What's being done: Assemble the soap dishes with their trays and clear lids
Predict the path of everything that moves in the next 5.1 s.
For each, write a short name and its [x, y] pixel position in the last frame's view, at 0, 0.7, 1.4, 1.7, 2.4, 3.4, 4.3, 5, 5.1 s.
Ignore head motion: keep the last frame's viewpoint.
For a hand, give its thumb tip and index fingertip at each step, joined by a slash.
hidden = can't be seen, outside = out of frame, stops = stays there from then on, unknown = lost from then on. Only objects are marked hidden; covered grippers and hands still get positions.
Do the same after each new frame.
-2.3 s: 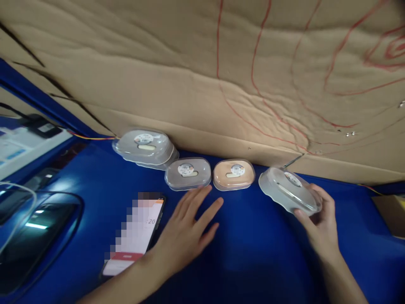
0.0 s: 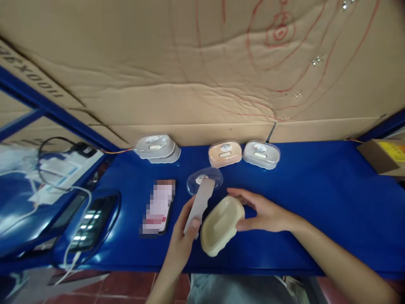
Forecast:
gray slotted soap tray: [213, 204] [197, 185] stops
cream soap dish base: [222, 225] [216, 217] [197, 212] stops
peach slotted soap tray: [225, 155] [225, 155] [224, 159] [224, 162] [213, 189] [227, 168] [217, 165] stops
cream soap dish base: hidden hidden hidden hidden [206, 190] [217, 220] [235, 199] [241, 205] [241, 205]
right hand: [235, 227]/[225, 190] [235, 232]/[220, 202] [228, 170]/[223, 157] [227, 170]/[225, 152] [229, 165]/[226, 149] [240, 183]/[230, 157] [258, 160]/[257, 138] [260, 162]/[260, 136] [261, 161]/[261, 133]

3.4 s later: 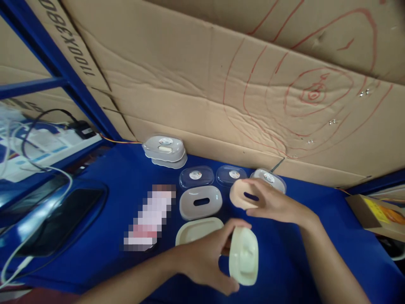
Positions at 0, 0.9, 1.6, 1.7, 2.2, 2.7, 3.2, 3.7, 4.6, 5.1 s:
peach slotted soap tray: [248, 196] [238, 197] stops
cream soap dish base: [244, 256] [248, 230] [254, 238] stops
clear lid with sticker: [270, 180] [266, 180] [266, 178] [267, 177] [247, 205] [261, 177] stops
gray slotted soap tray: [270, 183] [265, 183] [265, 182] [266, 180] [243, 208] [240, 212] [239, 208] [279, 201] [273, 198] [273, 198]
left hand: [238, 303]/[251, 227] [242, 261]/[246, 231] [244, 270]/[249, 235] [243, 265]/[247, 235] [243, 237]/[223, 187] [241, 234]/[229, 193] [239, 237]/[226, 190] [240, 252]/[234, 202] [240, 262]/[241, 205] [201, 190]/[207, 176]
right hand: [248, 211]/[241, 181] [262, 189]/[264, 167] [263, 192]/[267, 166] [264, 190]/[268, 164] [252, 238]/[241, 179] [256, 188]/[258, 165] [247, 221]/[238, 176] [277, 217]/[275, 185] unknown

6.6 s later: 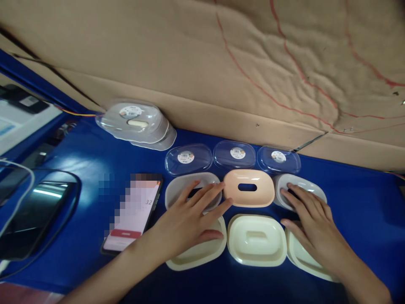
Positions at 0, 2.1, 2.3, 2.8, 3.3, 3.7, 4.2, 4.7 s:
gray slotted soap tray: [193, 193] [193, 193] [188, 194] [192, 241] [212, 211] [209, 214] [212, 240] [212, 217]
cream soap dish base: [199, 245] [171, 272] [172, 272] [198, 235] [214, 210] [212, 213] [219, 229] [212, 212]
left hand: [220, 230]/[230, 199] [123, 270]/[169, 264] [127, 268]/[174, 257] [136, 257]/[200, 232] [185, 203]/[218, 204] [175, 199]/[216, 207] [189, 210]/[216, 224] [184, 196]/[214, 202]
right hand: [285, 221]/[282, 194] [180, 252]/[176, 230] [199, 215]/[189, 207] [217, 295]/[191, 278] [219, 250]/[210, 233] [217, 251]/[202, 239] [223, 235]/[200, 220] [186, 174]/[176, 142]

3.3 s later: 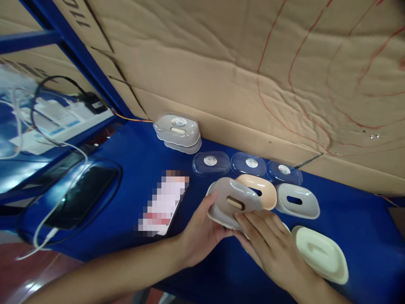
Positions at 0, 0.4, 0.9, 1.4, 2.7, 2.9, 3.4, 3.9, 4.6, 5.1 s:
clear lid with sticker: [211, 162] [211, 162] [211, 162] [210, 158] [253, 232] [254, 235] [256, 234] [254, 234] [229, 191] [222, 177]
gray slotted soap tray: [234, 203] [233, 205] [239, 222] [232, 211] [245, 230] [245, 230] [246, 236] [247, 234] [226, 193] [220, 180]
cream soap dish base: [235, 203] [233, 205] [238, 218] [230, 208] hidden hidden hidden hidden hidden hidden
cream soap dish base: [278, 231] [278, 231] [278, 231] [278, 231] [278, 231] [278, 231] [278, 231] [278, 231] [278, 231] [266, 236]
left hand: [219, 190]/[242, 195] [212, 187]/[242, 197] [220, 196]/[241, 210] [212, 188]/[235, 196] [230, 222]/[260, 230] [236, 228]/[266, 232] [239, 228]/[268, 240] [228, 212]/[262, 239] [221, 194]/[217, 181] unknown
right hand: [241, 232]/[236, 217] [241, 232]/[231, 219] [253, 211]/[236, 198] [212, 173]/[208, 147] [250, 268]/[254, 218] [250, 274]/[256, 223] [253, 260]/[256, 212] [252, 269]/[256, 218] [251, 238]/[262, 211] [260, 249]/[253, 231]

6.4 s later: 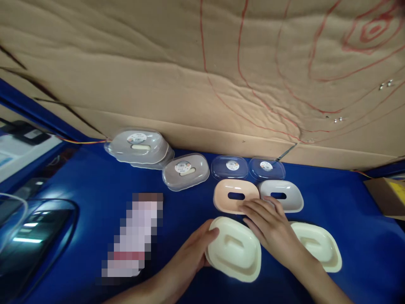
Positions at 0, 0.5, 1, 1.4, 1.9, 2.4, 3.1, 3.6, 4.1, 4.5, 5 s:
clear lid with sticker: [230, 167] [230, 167] [230, 167] [233, 179] [220, 212] [220, 211] [217, 208] [220, 206] [232, 183] [230, 169] [230, 169]
peach slotted soap tray: [236, 196] [224, 219] [222, 221] [223, 223] [219, 216] [218, 214] [215, 211] [218, 210] [231, 187] [230, 172] [230, 172]
cream soap dish base: [234, 248] [225, 219] [222, 220] [222, 223] hidden hidden hidden hidden hidden hidden hidden
cream soap dish base: [316, 246] [316, 246] [316, 246] [316, 246] [316, 246] [316, 246] [316, 246] [316, 246] [316, 246] [316, 246] [276, 229]
left hand: [218, 225]/[225, 224] [202, 204]/[220, 206] [200, 205]/[215, 206] [200, 206]/[215, 207] [197, 202]/[217, 202] [196, 201]/[216, 201] [195, 200]/[214, 200] [199, 201]/[215, 200] [197, 203]/[206, 194] [207, 214]/[213, 207] [214, 219]/[220, 222]
right hand: [251, 217]/[239, 208] [246, 241]/[231, 238] [245, 203]/[236, 186] [237, 193]/[234, 175] [234, 227]/[217, 209] [230, 232]/[215, 215] [232, 226]/[215, 208] [238, 220]/[218, 206] [245, 197]/[231, 185] [259, 191]/[247, 180] [255, 262]/[244, 250]

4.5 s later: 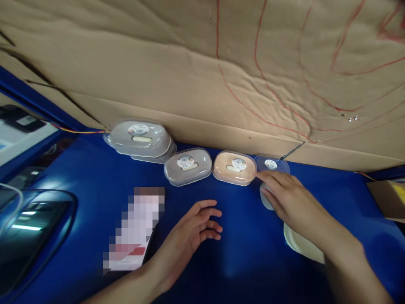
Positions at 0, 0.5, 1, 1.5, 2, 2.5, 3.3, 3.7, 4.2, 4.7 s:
clear lid with sticker: [272, 165] [272, 165] [272, 165] [272, 165] [272, 165] [272, 165] [271, 206] [257, 227] [243, 244] [242, 245]
gray slotted soap tray: [268, 197] [268, 197] [268, 197] [281, 194] [268, 204] [233, 232] [230, 228] [231, 232] [234, 243] [234, 242]
cream soap dish base: [302, 243] [282, 229] [241, 225] [219, 220] [221, 220] [234, 227] [230, 224] [233, 227] hidden hidden
left hand: [211, 211]/[217, 204] [218, 217]/[223, 219] [211, 210]/[214, 208] [202, 201]/[218, 203] [205, 202]/[228, 205] [216, 232]/[238, 225] [213, 216]/[229, 218] [216, 221]/[233, 220] [220, 234]/[240, 226] [219, 237]/[242, 230]
right hand: [264, 190]/[252, 178] [259, 260]/[247, 248] [244, 250]/[233, 232] [265, 219]/[259, 209] [256, 223]/[254, 212] [234, 270]/[224, 258] [264, 216]/[266, 186] [248, 255]/[249, 206] [235, 287]/[236, 224] [234, 282]/[237, 232]

